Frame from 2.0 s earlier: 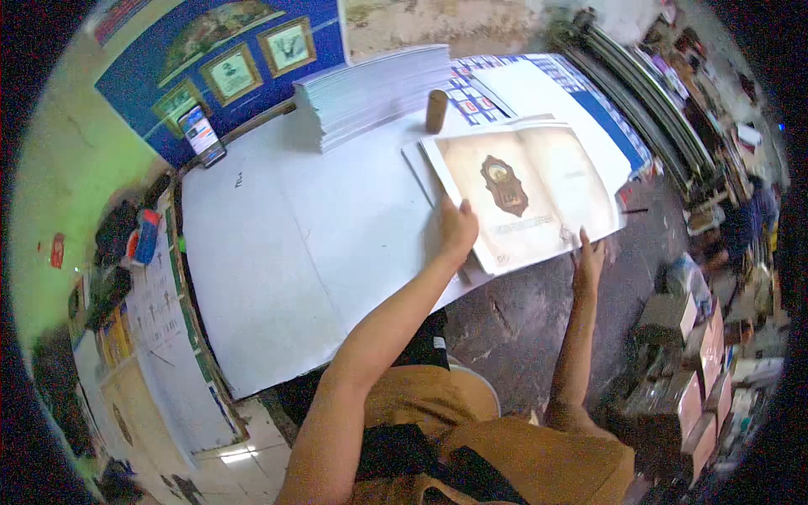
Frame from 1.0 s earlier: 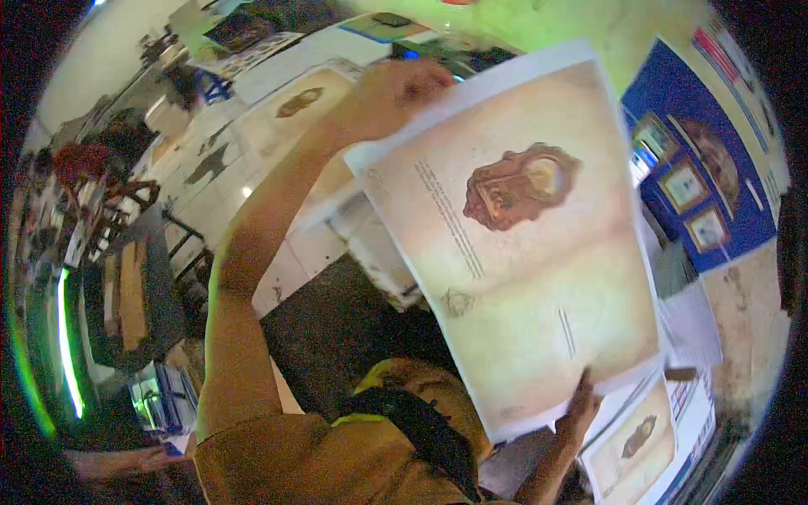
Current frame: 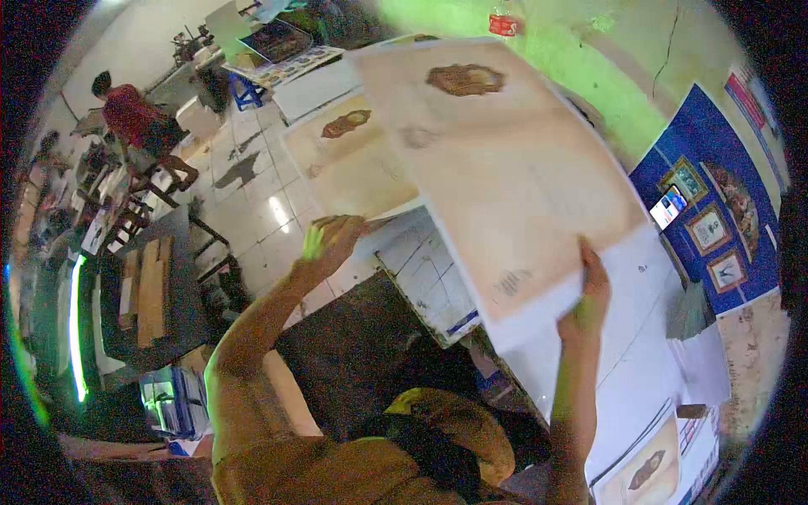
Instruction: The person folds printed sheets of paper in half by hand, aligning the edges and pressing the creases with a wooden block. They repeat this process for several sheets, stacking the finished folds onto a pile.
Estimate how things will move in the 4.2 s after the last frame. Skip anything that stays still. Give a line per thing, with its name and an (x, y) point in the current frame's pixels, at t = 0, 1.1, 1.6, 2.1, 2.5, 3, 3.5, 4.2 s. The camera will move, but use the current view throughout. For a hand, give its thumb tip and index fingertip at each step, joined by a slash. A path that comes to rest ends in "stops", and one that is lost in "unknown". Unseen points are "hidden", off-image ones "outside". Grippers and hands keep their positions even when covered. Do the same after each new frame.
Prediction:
bunch of printed sheets with clock picture: (505, 177) (579, 332) (640, 386) (632, 391) (664, 359) (591, 373) (568, 364) (571, 367)
left hand: (361, 230)/(361, 223) (494, 210)/(497, 199) (585, 277)/(590, 253) (578, 300)/(580, 283) (683, 229)/(668, 207) (656, 300)/(674, 272) (466, 379)/(462, 356) (454, 398)/(469, 371)
right hand: (586, 251)/(572, 236) (646, 430)/(659, 417) (639, 477)/(651, 466) (626, 474)/(629, 473) (582, 488)/(581, 484) (496, 447)/(495, 438) (486, 436)/(486, 430) (526, 486)/(555, 473)

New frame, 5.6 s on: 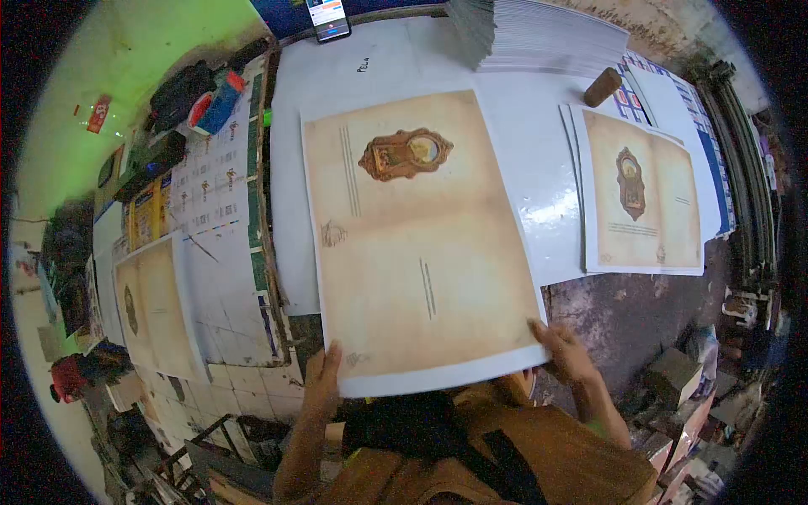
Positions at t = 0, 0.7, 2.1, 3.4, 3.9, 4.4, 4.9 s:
bunch of printed sheets with clock picture: (419, 240) (431, 260) (431, 262) (385, 157) (387, 178) (399, 172) (391, 171)
left hand: (333, 344)/(342, 353) (344, 373)/(358, 379) (332, 282)/(330, 261) (339, 232)/(321, 250) (301, 188)/(279, 193) (362, 170)/(340, 142) (368, 164)/(344, 140)
right hand: (542, 320)/(526, 334) (524, 256)/(513, 231) (516, 241)/(514, 197) (334, 199)/(334, 136) (350, 195)/(361, 140) (378, 156)/(380, 127) (411, 156)/(400, 110)

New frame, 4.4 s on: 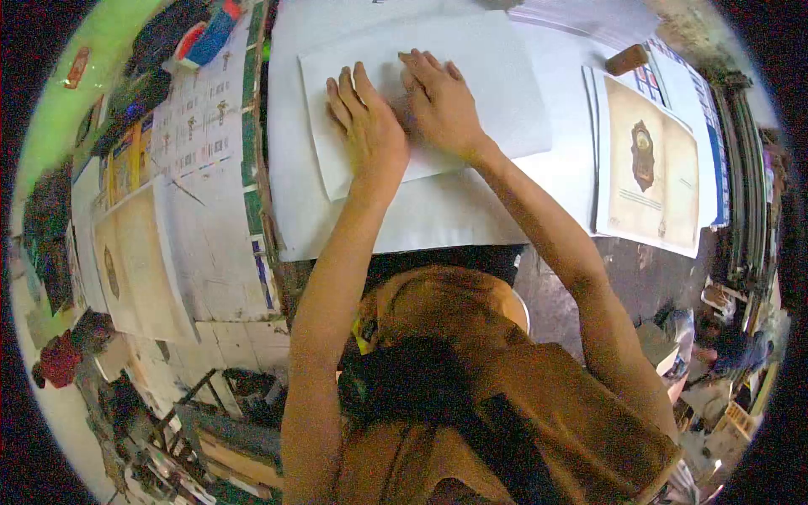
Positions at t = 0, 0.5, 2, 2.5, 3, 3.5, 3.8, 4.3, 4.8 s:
bunch of printed sheets with clock picture: (423, 104) (418, 101) (414, 110) (420, 105) (433, 109) (434, 101) (433, 97) (431, 79) (427, 78)
left hand: (380, 99)/(359, 66) (386, 93)/(362, 65) (440, 87)/(413, 56) (394, 85)/(358, 60) (242, 184)/(234, 129) (363, 117)/(350, 80) (423, 172)/(420, 129) (410, 164)/(404, 124) (423, 177)/(433, 131)
right hand: (403, 84)/(405, 55) (457, 84)/(435, 38) (538, 146)/(530, 54) (417, 108)/(429, 62) (423, 105)/(435, 62) (424, 99)/(435, 57) (430, 97)/(435, 61) (453, 150)/(441, 111) (598, 42)/(623, 27)

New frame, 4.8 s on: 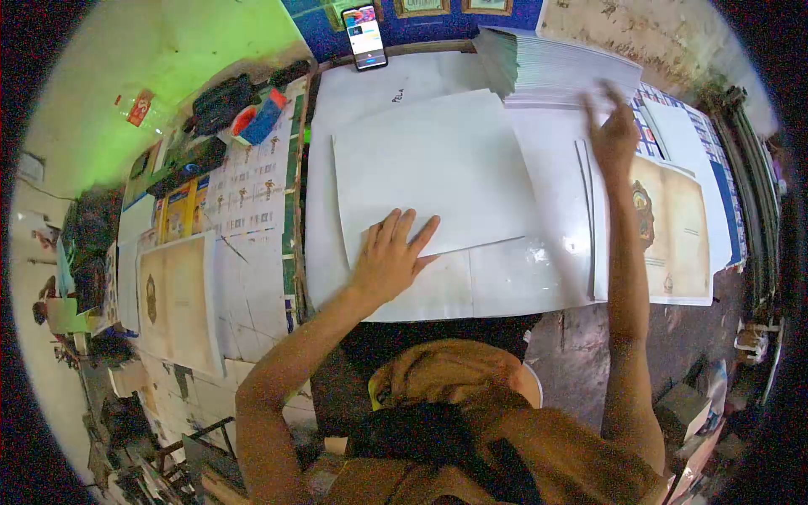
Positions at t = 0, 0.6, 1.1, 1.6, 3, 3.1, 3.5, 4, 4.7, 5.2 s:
cylindrical wooden block: (617, 124) (619, 123) (475, 215) (481, 220) (535, 228) (520, 222) (568, 229) (517, 224) (437, 247) (378, 283)
left hand: (428, 259)/(433, 219) (439, 258)/(440, 213) (437, 253)/(436, 211) (429, 192)/(407, 160) (452, 197)/(438, 165) (454, 197)/(439, 165) (451, 197)/(434, 164) (452, 198)/(436, 166) (395, 231)/(403, 142) (390, 214)/(390, 132)
right hand: (572, 117)/(594, 93) (615, 108)/(636, 106) (484, 197)/(478, 204) (480, 202)/(475, 208) (525, 237)/(519, 240) (515, 218)/(509, 227) (637, 246)/(575, 235) (551, 220)/(518, 223) (481, 250)/(445, 250) (378, 279)/(383, 279)

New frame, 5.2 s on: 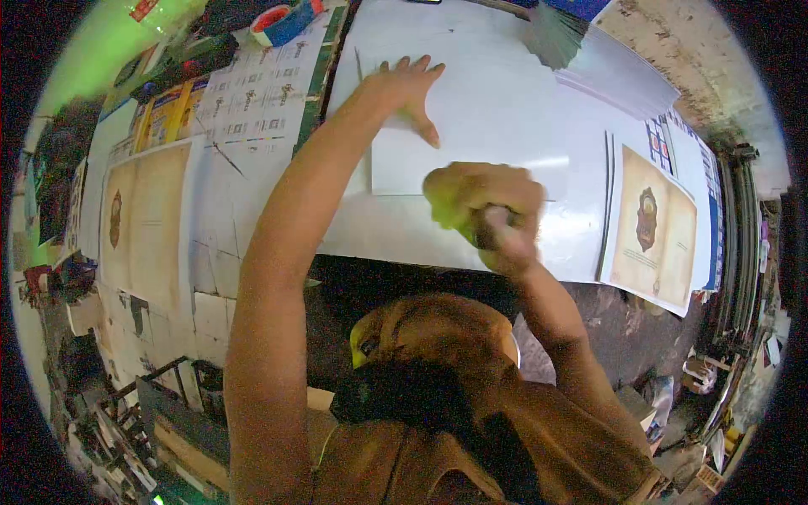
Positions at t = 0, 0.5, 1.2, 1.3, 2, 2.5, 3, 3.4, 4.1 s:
bunch of printed sheets with clock picture: (467, 126) (465, 127) (474, 103) (477, 103) (485, 102) (485, 102) (497, 119) (532, 130) (502, 149)
cylindrical wooden block: (467, 208) (386, 184) (575, 202) (578, 205) (217, 168) (225, 178) stops
left hand: (424, 147)/(441, 64) (427, 146)/(439, 62) (428, 144)/(417, 110) (427, 146)/(416, 114) (255, 171)/(230, 171) (286, 136)/(161, 130) (482, 53)/(432, 39) (452, 93)/(429, 79) (402, 220)/(381, 178)
right hand: (462, 205)/(452, 208) (374, 192)/(378, 199) (622, 194)/(594, 198) (625, 198)/(596, 202) (555, 218)/(547, 211) (532, 228)/(514, 210) (510, 191)/(495, 186) (540, 199)/(546, 180) (550, 237)/(560, 197)

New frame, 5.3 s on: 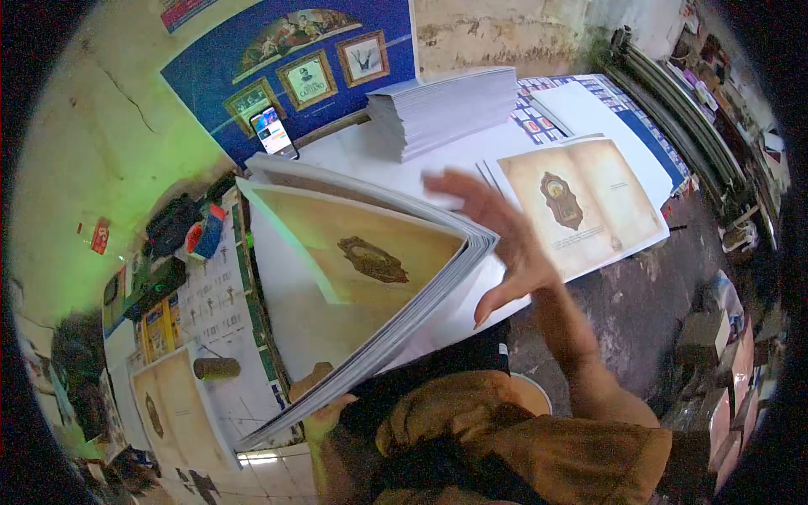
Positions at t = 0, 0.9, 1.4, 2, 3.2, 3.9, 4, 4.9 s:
bunch of printed sheets with clock picture: (379, 284) (381, 286) (376, 282) (361, 296) (385, 263) (383, 248) (377, 252) (336, 224)
left hand: (358, 393)/(341, 383) (359, 389)/(339, 376) (343, 379)/(314, 363) (326, 334)/(269, 312) (283, 389)/(282, 344) (343, 203)/(333, 178) (342, 198)/(337, 184) (188, 320)/(162, 305)
right hand: (477, 330)/(448, 192) (454, 321)/(444, 219) (437, 315)/(429, 282) (434, 303)/(427, 290) (437, 304)/(432, 231) (445, 297)/(441, 260) (448, 285)/(445, 249) (541, 219)/(523, 218)

